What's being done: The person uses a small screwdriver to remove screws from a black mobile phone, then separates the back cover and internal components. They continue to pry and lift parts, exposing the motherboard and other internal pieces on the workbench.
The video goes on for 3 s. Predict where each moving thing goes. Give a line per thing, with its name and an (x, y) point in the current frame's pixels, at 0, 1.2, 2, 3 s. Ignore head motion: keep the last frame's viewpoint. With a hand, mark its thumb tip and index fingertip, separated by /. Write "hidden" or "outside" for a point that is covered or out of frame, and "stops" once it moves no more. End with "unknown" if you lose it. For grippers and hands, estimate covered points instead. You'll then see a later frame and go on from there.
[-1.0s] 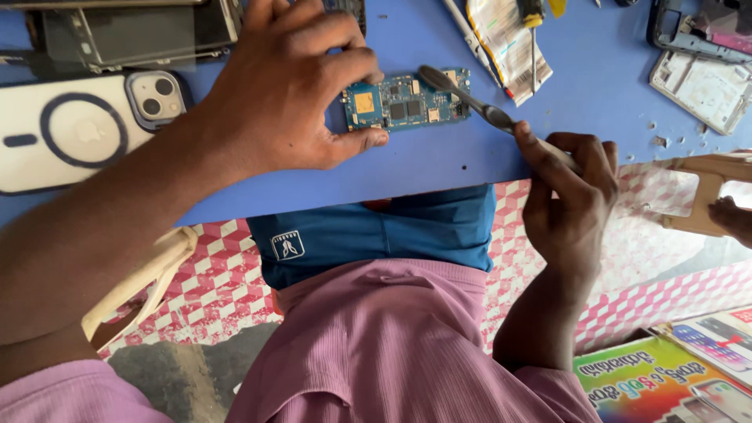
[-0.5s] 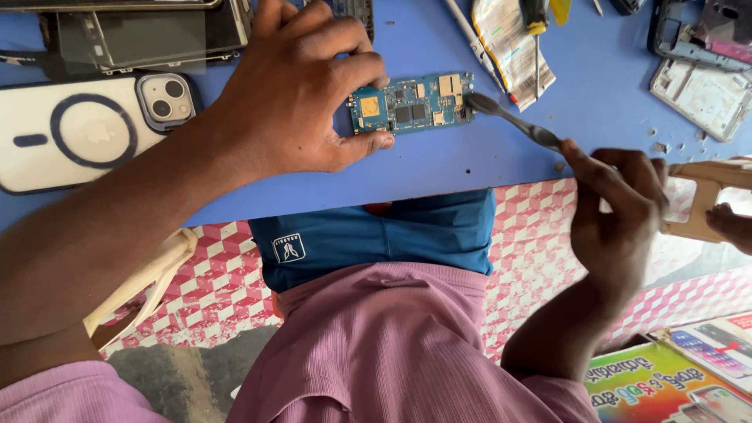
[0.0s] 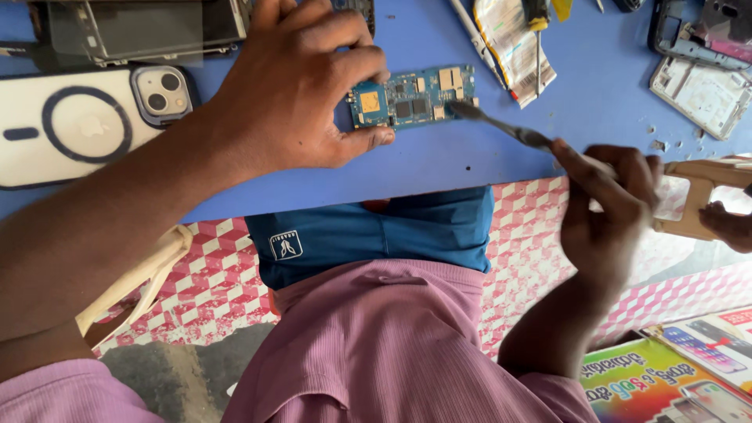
blue phone circuit board: (412, 98) (408, 92) (415, 89) (424, 87)
gray toothbrush: (531, 137) (492, 154) (508, 151) (472, 147)
left hand: (381, 144)/(368, 85) (386, 141)/(358, 86) (393, 141)/(367, 85) (399, 143)/(376, 85)
right hand: (560, 171)/(546, 148) (527, 196)/(516, 177) (518, 195)/(529, 163) (495, 195)/(498, 169)

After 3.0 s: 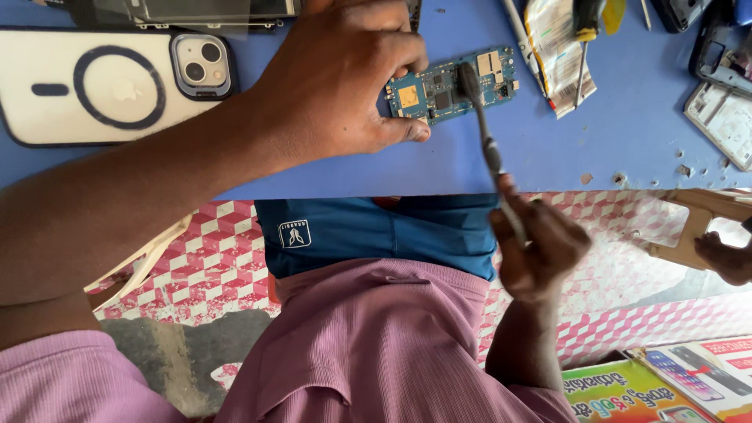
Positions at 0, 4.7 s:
blue phone circuit board: (452, 87) (441, 99)
left hand: (419, 142)/(403, 79) (416, 125)/(373, 57)

